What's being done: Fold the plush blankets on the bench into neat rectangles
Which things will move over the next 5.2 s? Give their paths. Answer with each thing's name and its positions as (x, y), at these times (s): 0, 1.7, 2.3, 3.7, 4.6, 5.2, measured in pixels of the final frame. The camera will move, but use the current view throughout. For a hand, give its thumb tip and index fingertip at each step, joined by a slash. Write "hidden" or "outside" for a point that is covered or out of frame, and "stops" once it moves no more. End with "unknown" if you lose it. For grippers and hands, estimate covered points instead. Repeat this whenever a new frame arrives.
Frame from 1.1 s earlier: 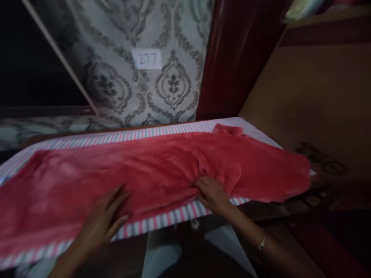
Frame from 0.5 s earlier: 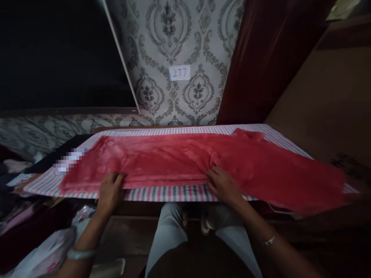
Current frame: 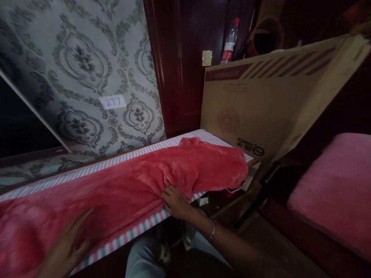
red plush blanket: (145, 185) (149, 178) (136, 181) (117, 193) (113, 198) (123, 191)
left hand: (95, 225)/(98, 205) (142, 185)/(142, 178) (182, 171)/(181, 176) (168, 156)/(165, 162) (167, 153)/(165, 152) (185, 175)/(186, 175)

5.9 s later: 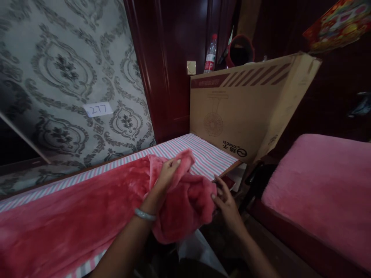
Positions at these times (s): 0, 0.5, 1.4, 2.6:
red plush blanket: (110, 199) (97, 204) (94, 203) (104, 206)
left hand: (181, 160)/(183, 165) (178, 166)/(177, 160) (178, 170)/(175, 163) (147, 214)/(148, 203)
right hand: (211, 194)/(212, 179) (184, 167)/(182, 162) (183, 159)/(183, 165) (201, 137)/(201, 138)

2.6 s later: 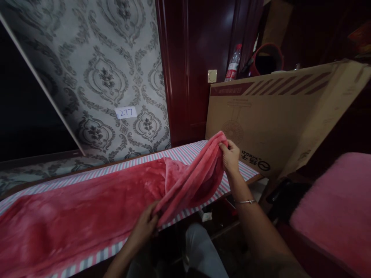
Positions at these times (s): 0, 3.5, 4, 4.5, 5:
red plush blanket: (128, 197) (128, 189) (137, 189) (135, 183) (132, 185)
left hand: (163, 212)/(163, 202) (111, 159)/(107, 163) (113, 169)/(113, 173) unknown
right hand: (221, 143)/(220, 144) (203, 143)/(203, 144) (199, 149)/(201, 151) (212, 163)/(214, 162) (222, 168)/(222, 163)

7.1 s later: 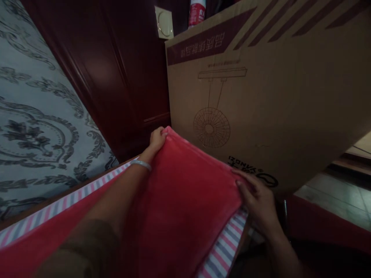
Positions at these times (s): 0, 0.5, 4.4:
red plush blanket: (139, 224) (118, 195) hidden
left hand: (165, 135)/(166, 135) (172, 144)/(172, 145) unknown
right hand: (235, 182)/(229, 173) (229, 177)/(226, 170) (210, 177)/(206, 165)

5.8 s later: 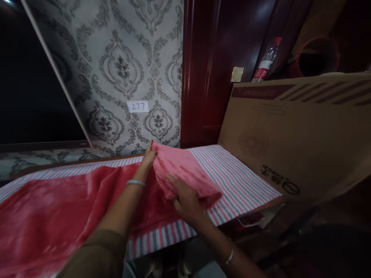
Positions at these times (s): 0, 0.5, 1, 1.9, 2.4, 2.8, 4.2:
red plush blanket: (113, 193) (105, 196) (107, 201) (112, 199) (114, 195) (123, 185) (171, 165)
left hand: (159, 153)/(151, 142) (149, 164)/(145, 154) unknown
right hand: (176, 201)/(164, 179) (154, 209)/(143, 189) (191, 174)/(190, 165) (199, 203)/(209, 181) (211, 199)/(208, 183) (209, 200)/(207, 183) (250, 183)/(250, 174)

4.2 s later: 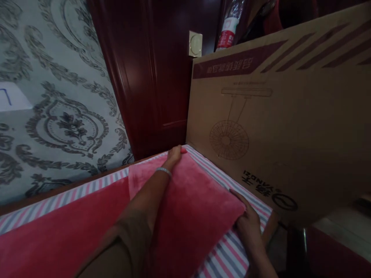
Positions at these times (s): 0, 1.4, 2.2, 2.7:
red plush blanket: (96, 220) outside outside outside
left hand: (182, 151)/(184, 150) outside outside outside
right hand: (234, 208)/(230, 190) (205, 250)/(189, 221) (195, 270)/(165, 246) outside/(169, 260)

